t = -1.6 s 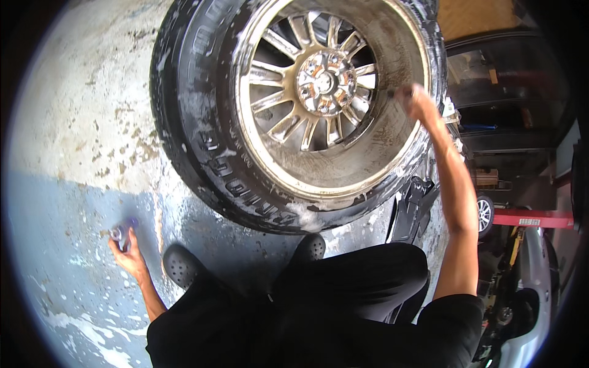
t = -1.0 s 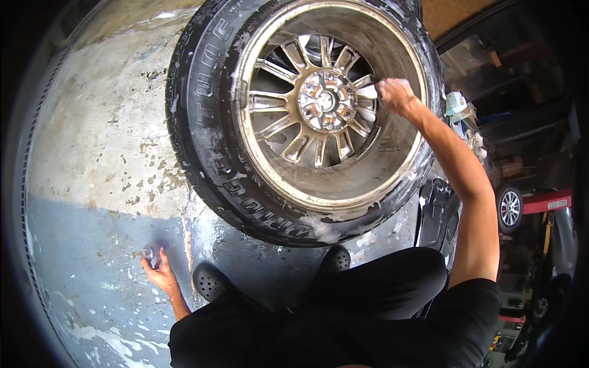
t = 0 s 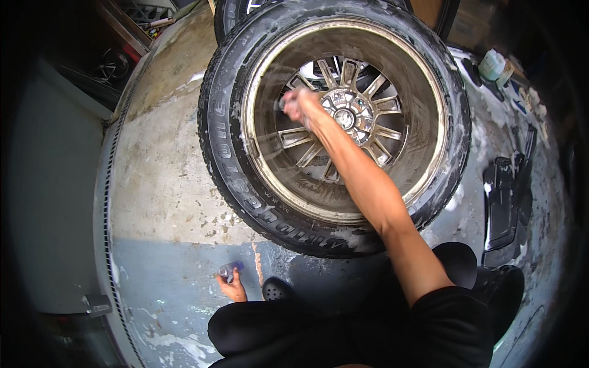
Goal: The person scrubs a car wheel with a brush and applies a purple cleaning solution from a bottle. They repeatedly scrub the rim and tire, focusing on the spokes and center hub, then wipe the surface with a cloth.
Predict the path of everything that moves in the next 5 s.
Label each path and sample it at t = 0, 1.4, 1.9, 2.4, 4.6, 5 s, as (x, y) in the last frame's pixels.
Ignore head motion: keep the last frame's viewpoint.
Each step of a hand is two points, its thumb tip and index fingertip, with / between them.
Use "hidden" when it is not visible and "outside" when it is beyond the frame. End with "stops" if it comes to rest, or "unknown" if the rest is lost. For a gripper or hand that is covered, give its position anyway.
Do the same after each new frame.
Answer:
black detailing brush: (283, 104) (282, 112) (297, 155) (330, 168) (275, 92) (354, 37)
left hand: (234, 269)/(223, 270) (229, 281)/(219, 281) (231, 276)/(222, 277) (243, 267)/(233, 266) (245, 273)/(235, 274) (243, 273)/(233, 274)
right hand: (293, 95)/(286, 98) (289, 97)/(280, 103) (286, 135)/(281, 145) (315, 156)/(317, 166) (293, 101)/(285, 94) (352, 37)/(349, 32)

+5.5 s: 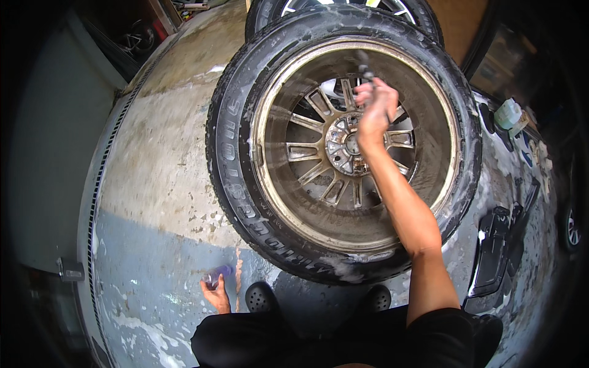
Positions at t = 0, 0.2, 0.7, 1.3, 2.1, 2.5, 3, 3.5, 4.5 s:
black detailing brush: (369, 77) (350, 82) (332, 91) (336, 89) (302, 149) (311, 192) (309, 178) (312, 176) (435, 139)
clear bottle of purple cleaner: (218, 275) (216, 277) (216, 279) (220, 275) (226, 270) (197, 234) (305, 122) (285, 118) (334, 142)
left hand: (221, 276)/(211, 275) (219, 278)/(209, 277) (218, 280)/(208, 278) (223, 276)/(214, 275) (228, 272)/(220, 272) (206, 242)/(185, 226) (313, 133)/(307, 104) (297, 120)/(292, 94) (331, 158)/(331, 134)
right hand: (382, 87)/(375, 80) (360, 84)/(356, 81) (340, 90)/(334, 88) (345, 90)/(339, 87) (306, 135)/(298, 143) (304, 169)/(302, 179) (315, 156)/(306, 172) (314, 166)/(312, 177) (434, 150)/(434, 144)

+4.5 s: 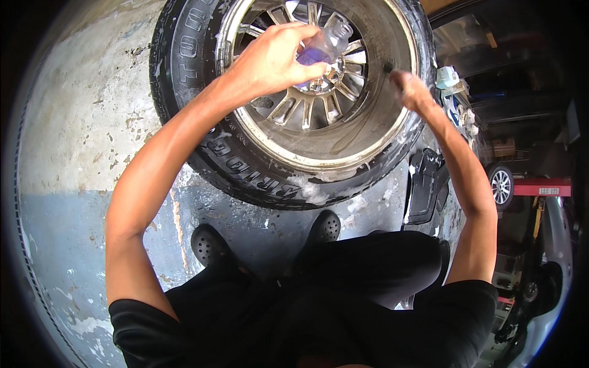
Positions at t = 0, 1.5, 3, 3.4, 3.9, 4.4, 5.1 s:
black detailing brush: (394, 75) (372, 56) (378, 21) (364, 12) (353, 4) (315, 3) (309, 15)
clear bottle of purple cleaner: (322, 51) (313, 58) (285, 45) (265, 44) (268, 43) (270, 43) (335, 72)
left hand: (319, 65)/(318, 42) (312, 78)/(312, 53) (293, 59)/(290, 33) (271, 55)/(267, 31) (274, 58)/(271, 33) (278, 59)/(272, 34) (334, 90)/(337, 58)
right hand: (392, 84)/(392, 80) (374, 59)/(372, 56) (387, 30)/(380, 22) (372, 20)/(365, 12) (360, 13)/(356, 5) (326, 8)/(317, 2) (305, 5)/(297, 4)

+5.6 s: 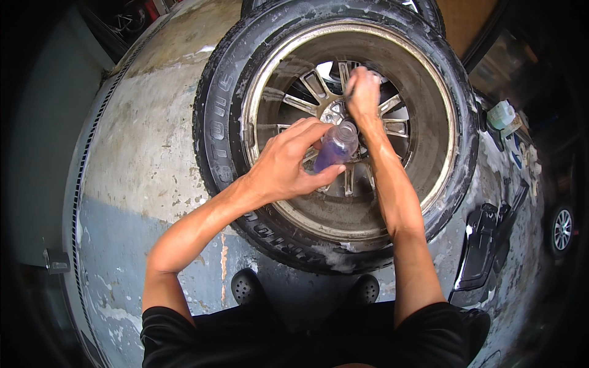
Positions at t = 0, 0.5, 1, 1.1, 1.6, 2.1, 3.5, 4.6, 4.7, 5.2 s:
black detailing brush: (353, 86) (350, 82) (288, 104) (302, 92) (342, 75) (328, 82) (354, 81) (319, 100) (312, 98) (310, 93)
clear bottle of purple cleaner: (336, 148) (324, 145) (320, 154) (319, 151) (316, 152) (307, 154) (308, 161) (303, 164) stops
left hand: (339, 169)/(337, 131) (323, 167)/(320, 132) (322, 174)/(320, 140) (321, 170)/(318, 135) (316, 173)/(314, 137) (306, 175)/(300, 143) (307, 182)/(303, 150) stops
right hand: (347, 77)/(345, 75) (347, 78)/(346, 72) (300, 120)/(295, 115) (306, 106)/(301, 102) (329, 75)/(334, 80) (317, 80)/(322, 83) (343, 83)/(345, 87) (307, 99)/(307, 103) (300, 96)/(303, 95) (301, 96)/(304, 102)

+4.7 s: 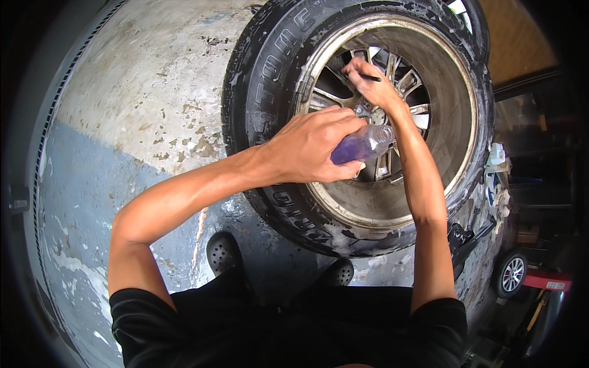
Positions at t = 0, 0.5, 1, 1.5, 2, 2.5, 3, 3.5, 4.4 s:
black detailing brush: (362, 75) (358, 70) (361, 71) (398, 74) (433, 92) (421, 87) (408, 92) stops
right hand: (352, 69)/(352, 69) (349, 69)/(348, 75) (351, 70)/(351, 78) (393, 71)/(393, 66) (425, 80)/(424, 83) (417, 83)/(420, 83) (407, 90)/(410, 84) (412, 91)/(413, 85) (414, 88)/(413, 82)

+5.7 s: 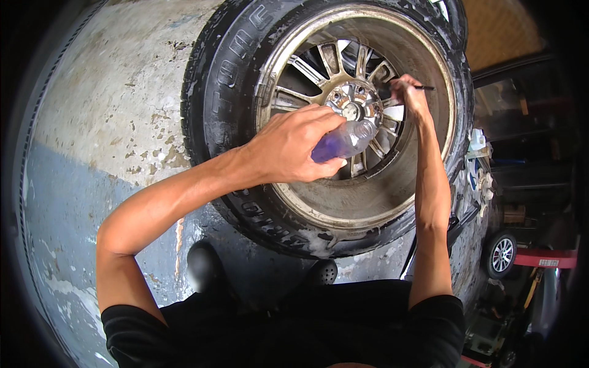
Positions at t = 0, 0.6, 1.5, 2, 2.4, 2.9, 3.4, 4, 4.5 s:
black detailing brush: (407, 87) (410, 114) (401, 116) (410, 119) (403, 121) (413, 103) (417, 113) (408, 125) (410, 114)
clear bottle of purple cleaner: (343, 141) (340, 143) (347, 147) (346, 143) (352, 152) (349, 147) (343, 143) (348, 147) (348, 143)
left hand: (338, 160)/(342, 126) (333, 160)/(337, 125) (339, 165)/(345, 132) (339, 163)/(347, 130) (344, 167)/(353, 133) (343, 166)/(349, 131) (335, 163)/(343, 129) stops
right hand: (398, 79)/(395, 82) (403, 111)/(405, 108) (399, 117)/(401, 113) (399, 112)/(399, 113) (397, 110)/(397, 112) (401, 94)/(400, 96) (409, 104)/(408, 106) (404, 124)/(405, 120) (404, 118)/(408, 114)

